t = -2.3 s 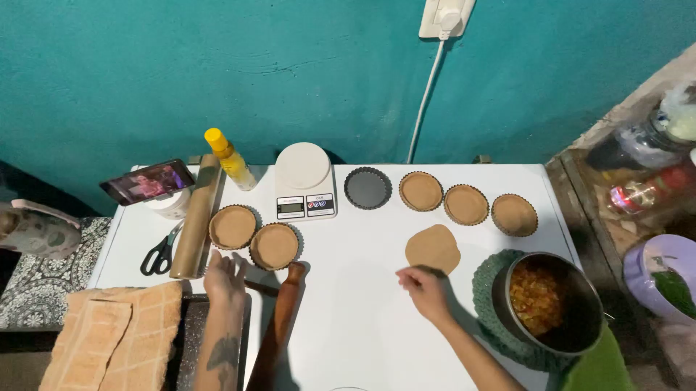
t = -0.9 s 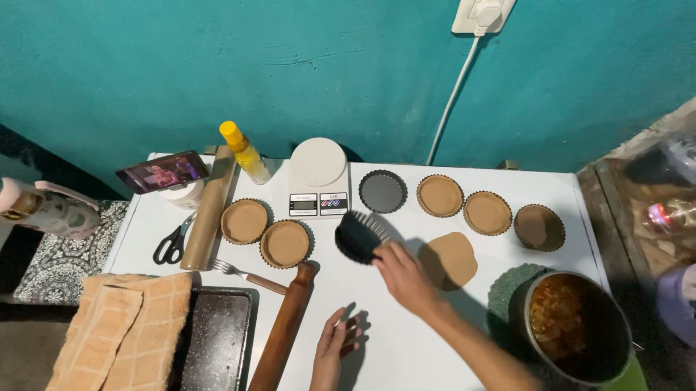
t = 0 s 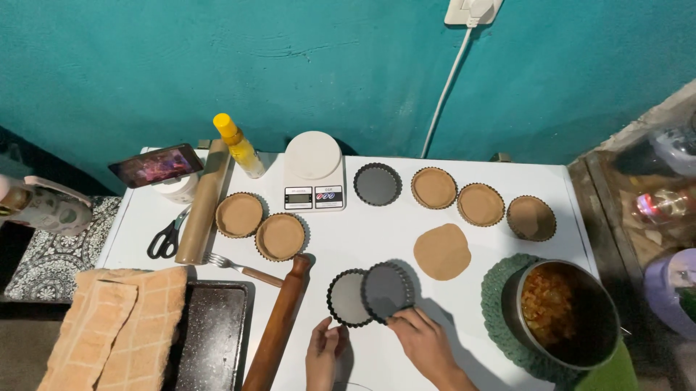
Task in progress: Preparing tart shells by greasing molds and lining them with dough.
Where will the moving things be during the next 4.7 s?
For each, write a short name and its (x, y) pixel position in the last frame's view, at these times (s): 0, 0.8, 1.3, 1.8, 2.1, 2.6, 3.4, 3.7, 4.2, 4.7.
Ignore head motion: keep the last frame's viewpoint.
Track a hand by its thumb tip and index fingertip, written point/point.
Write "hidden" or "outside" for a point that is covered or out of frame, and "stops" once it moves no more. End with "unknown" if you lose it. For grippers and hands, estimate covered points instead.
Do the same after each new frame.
dark fluted tart mold: (388, 291) (399, 324) stops
dark fluted tart mold: (377, 184) (377, 184) (362, 214) (363, 235) (398, 221) (392, 221) stops
dark fluted tart mold: hidden hidden (360, 216) (346, 247) stops
yellow cooking spray can: (242, 150) (242, 150) (242, 150) (242, 150) (242, 150) (242, 150) (333, 270) (357, 351) (340, 356) (371, 349)
small yellow spray cap: (222, 122) (222, 122) (222, 122) (222, 122) (222, 122) (222, 122) (373, 251) (427, 304) (463, 288) (473, 287)
left hand: (333, 329)/(331, 320) (326, 337)/(320, 316) (329, 340)/(321, 326) (329, 342)/(321, 326) (328, 337)/(320, 315) (269, 200)/(249, 182) (361, 276)/(348, 244) (385, 359)/(380, 325) (338, 329)/(333, 318) (375, 337)/(352, 309)
right hand: (396, 328)/(391, 321) (374, 226)/(374, 207) (361, 242)/(364, 240) (360, 267)/(365, 260) (399, 247)/(393, 240) (369, 272)/(369, 253) (385, 288)/(399, 260) (417, 298)/(419, 311) (462, 292)/(473, 279) (364, 343)/(374, 297)

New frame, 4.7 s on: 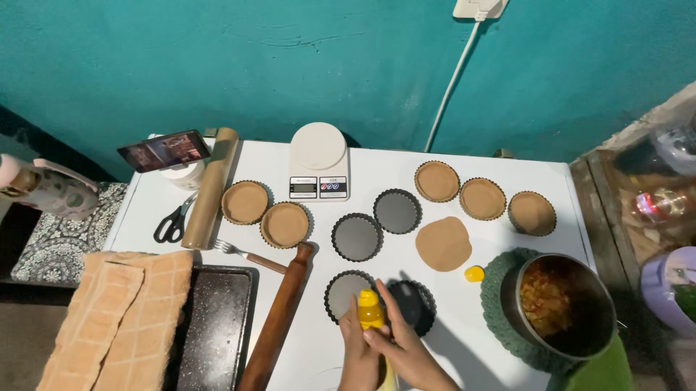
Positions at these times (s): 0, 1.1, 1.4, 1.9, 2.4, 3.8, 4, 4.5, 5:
dark fluted tart mold: (349, 296) (349, 289) (363, 255) (388, 262) (376, 264) (361, 308) stops
dark fluted tart mold: (357, 237) (357, 237) (357, 237) (357, 237) (357, 237) (351, 230) (349, 246) (380, 258) (379, 263)
yellow cooking spray can: (374, 335) (503, 346) (436, 323) (407, 323) (420, 310) (470, 323) (473, 324) (416, 305) (425, 309)
left hand: (377, 323)/(354, 296) (331, 311)/(335, 291) (350, 284)/(341, 253) (371, 290)/(363, 257) (360, 289)/(350, 259) (332, 241)/(322, 242) (335, 260)/(337, 255) (365, 279)/(367, 260) (366, 287)/(368, 263)
right hand: (367, 328)/(377, 283) (524, 329)/(524, 292) (418, 328)/(441, 293) (395, 328)/(409, 298) (408, 318)/(424, 284) (454, 323)/(489, 270) (462, 327)/(486, 271) (403, 312)/(420, 279) (413, 314)/(429, 284)

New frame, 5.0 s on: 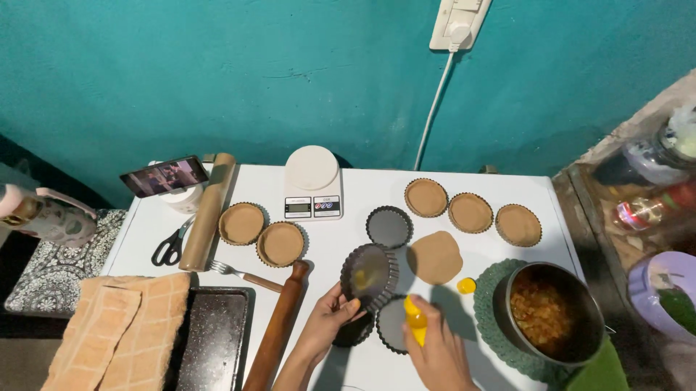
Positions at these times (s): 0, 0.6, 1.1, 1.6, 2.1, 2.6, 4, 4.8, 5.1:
dark fluted tart mold: (388, 226) (388, 226) (388, 226) (386, 230) (361, 259) (369, 268) (389, 258) (384, 234) (384, 234)
dark fluted tart mold: (369, 276) (341, 259) (348, 251) (336, 254) stops
yellow cooking spray can: (416, 323) (432, 337) (476, 331) (461, 335) (484, 316) (410, 312) (465, 334) (469, 342) (473, 349)
left hand: (359, 302)/(361, 279) (326, 267)/(326, 264) (337, 251)/(331, 250) (368, 231)/(353, 224) (343, 287)/(343, 266) (353, 295)/(345, 264) (376, 273)/(379, 273) (380, 286)/(390, 296) (382, 302)/(382, 309)
right hand: (406, 328)/(420, 297) (415, 330)/(439, 294) (473, 319)/(504, 288) (455, 340)/(472, 292) (479, 320)/(501, 271) (398, 321)/(406, 287) (450, 323)/(484, 285) (454, 337)/(489, 302) (455, 347)/(486, 313)

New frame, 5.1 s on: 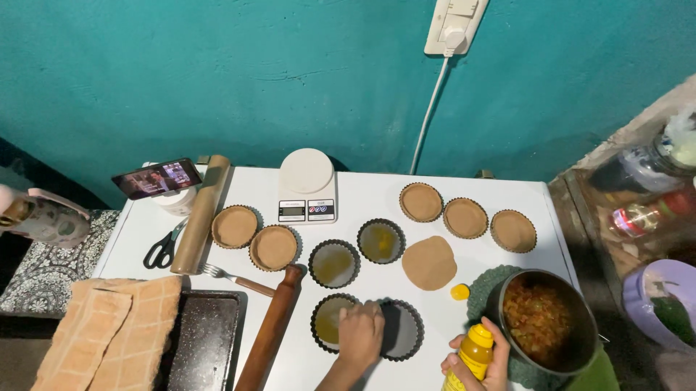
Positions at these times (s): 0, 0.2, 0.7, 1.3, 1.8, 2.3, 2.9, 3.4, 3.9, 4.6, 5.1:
dark fluted tart mold: (399, 329) (400, 329) (393, 304) (358, 289) (357, 287) (355, 289) (402, 325) (400, 313) stops
yellow cooking spray can: (470, 359) (472, 361) (512, 362) (395, 343) (409, 335) (411, 341) (394, 243) (403, 292) (377, 319) (373, 337) (301, 259)
small yellow spray cap: (460, 291) (460, 291) (460, 291) (460, 291) (460, 291) (460, 291) (460, 291) (460, 291) (454, 292) (405, 299) (301, 220)
left hand: (379, 309)/(378, 316) (386, 308)/(378, 298) (371, 307)/(362, 300) (334, 305)/(325, 277) (335, 305)/(325, 276) (328, 305)/(323, 280) (389, 311)/(390, 295) (400, 320)/(376, 271) (380, 350)/(359, 315) (376, 373)/(371, 341) (317, 283)/(301, 264)
right hand: (452, 357)/(484, 323) (454, 360)/(485, 324) (518, 351)/(544, 335) (387, 346)/(397, 312) (399, 335)/(412, 308) (395, 342)/(422, 299) (398, 256)/(431, 217) (404, 303)/(433, 257) (450, 297)/(457, 285) (412, 301)/(409, 288) (407, 330)/(413, 308)

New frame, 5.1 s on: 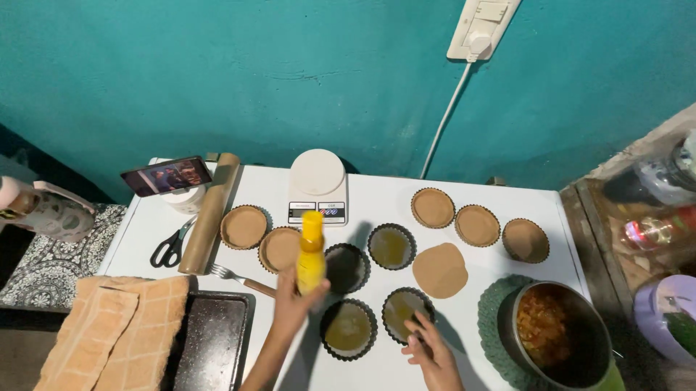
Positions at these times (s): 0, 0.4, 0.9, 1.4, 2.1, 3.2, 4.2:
dark fluted tart mold: (408, 315) (408, 315) (408, 315) (407, 315) (394, 265) (379, 195) (379, 195)
dark fluted tart mold: (348, 329) (348, 329) (348, 329) (348, 329) (349, 321) (345, 314) (428, 346)
yellow cooking spray can: (311, 262) (249, 174) stops
small yellow spray cap: (312, 222) (230, 149) stops
left hand: (325, 286)/(309, 266) (267, 188)/(248, 173) (255, 192)/(235, 173) (300, 297)/(292, 276) (363, 356)/(333, 297) (358, 354)/(329, 292) outside/(409, 381)
right hand: (415, 335)/(420, 312) (404, 357)/(410, 334) (406, 362)/(409, 339) (424, 337)/(437, 335) (419, 279)/(418, 275) (466, 250)/(465, 252) (451, 261)/(455, 262)

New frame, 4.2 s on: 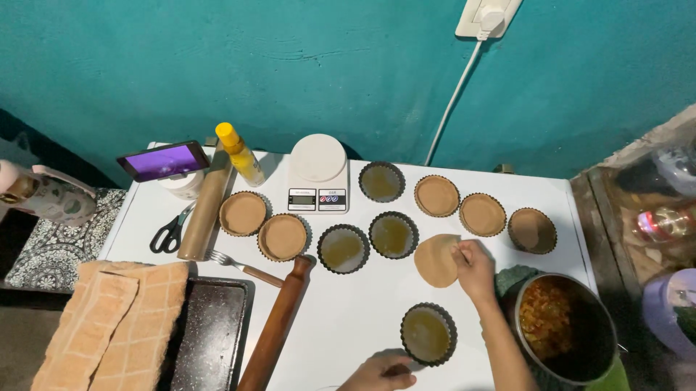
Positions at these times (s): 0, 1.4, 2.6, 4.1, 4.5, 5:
dark fluted tart mold: (427, 333) (433, 329) (430, 324) (446, 277) stops
flat round of dough: (438, 260) (369, 342) (373, 325) stops
wooden rolling pin: (275, 327) (275, 327) (275, 327) (293, 331) (364, 350) (372, 304)
left hand: (412, 378)/(407, 366) (348, 332)/(355, 327) (351, 341)/(346, 324) (281, 383)/(262, 359) (338, 368)/(337, 336) (341, 274)/(331, 261)
right hand: (453, 250)/(458, 250) (386, 327)/(388, 328) (421, 355)/(422, 292) (399, 340)/(409, 308) (414, 355)/(414, 324) (417, 285)/(432, 260)

